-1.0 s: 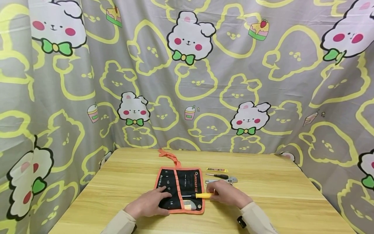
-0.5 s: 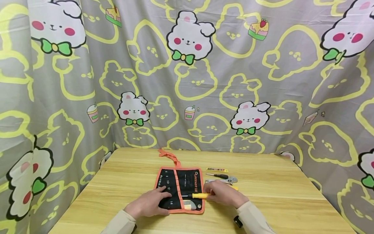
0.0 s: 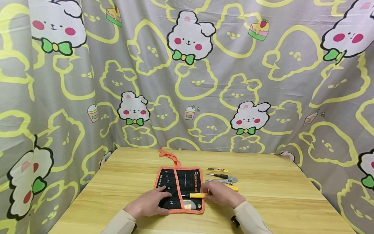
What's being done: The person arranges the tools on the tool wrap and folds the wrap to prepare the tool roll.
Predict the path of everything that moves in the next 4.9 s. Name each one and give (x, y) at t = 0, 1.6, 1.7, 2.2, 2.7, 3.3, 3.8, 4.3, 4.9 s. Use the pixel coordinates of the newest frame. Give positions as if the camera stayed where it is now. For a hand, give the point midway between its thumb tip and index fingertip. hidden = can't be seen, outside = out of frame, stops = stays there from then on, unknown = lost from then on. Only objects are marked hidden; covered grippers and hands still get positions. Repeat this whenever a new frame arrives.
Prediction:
right hand: (202, 200) (195, 198) (195, 198) (199, 197) (199, 197) stops

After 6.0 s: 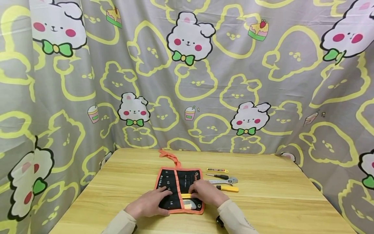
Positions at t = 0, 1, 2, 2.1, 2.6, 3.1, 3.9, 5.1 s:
yellow-handled screwdriver: (225, 188) (225, 188) (225, 188) (225, 188) (225, 188) (222, 186) (222, 189) (215, 184)
right hand: (190, 199) (189, 198) (196, 195) (199, 194) (220, 190) (228, 189) (229, 193) (222, 187)

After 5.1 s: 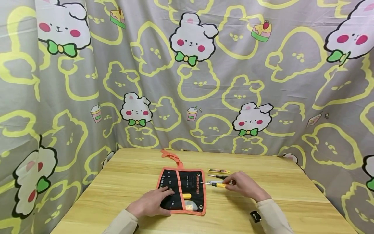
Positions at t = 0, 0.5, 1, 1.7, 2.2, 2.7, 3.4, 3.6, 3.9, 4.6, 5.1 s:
yellow-handled screwdriver: (220, 185) (212, 185) (206, 186) (201, 188) (199, 189) (197, 189) (196, 189) (195, 189) (193, 188) (191, 189) (190, 189)
right hand: (224, 188) (216, 188) (210, 189) (204, 191) (202, 192) (199, 192) (205, 191) (205, 191) (202, 191) (198, 192) (198, 191)

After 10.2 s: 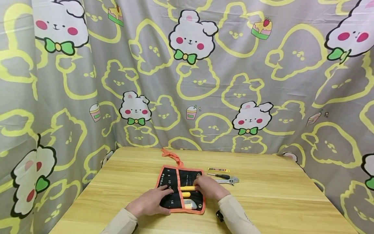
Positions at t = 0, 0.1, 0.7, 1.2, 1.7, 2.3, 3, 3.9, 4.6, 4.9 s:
right hand: (194, 191) (194, 191) (193, 190) (194, 191) (194, 192) (189, 193) (187, 192) (210, 182) (227, 184) (228, 185)

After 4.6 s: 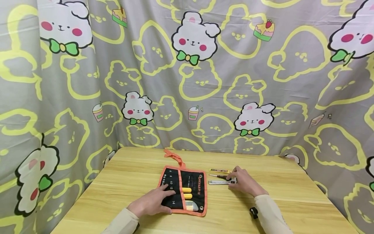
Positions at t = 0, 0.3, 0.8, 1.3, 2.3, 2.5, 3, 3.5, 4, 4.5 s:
silver adjustable wrench: (223, 183) (223, 183) (224, 186) (224, 187) (223, 181) (222, 179) (215, 180) (205, 180) (201, 183) (199, 184)
right hand: (228, 185) (230, 186) (232, 190) (232, 191) (231, 187) (231, 185) (223, 184) (214, 185) (209, 188) (207, 188)

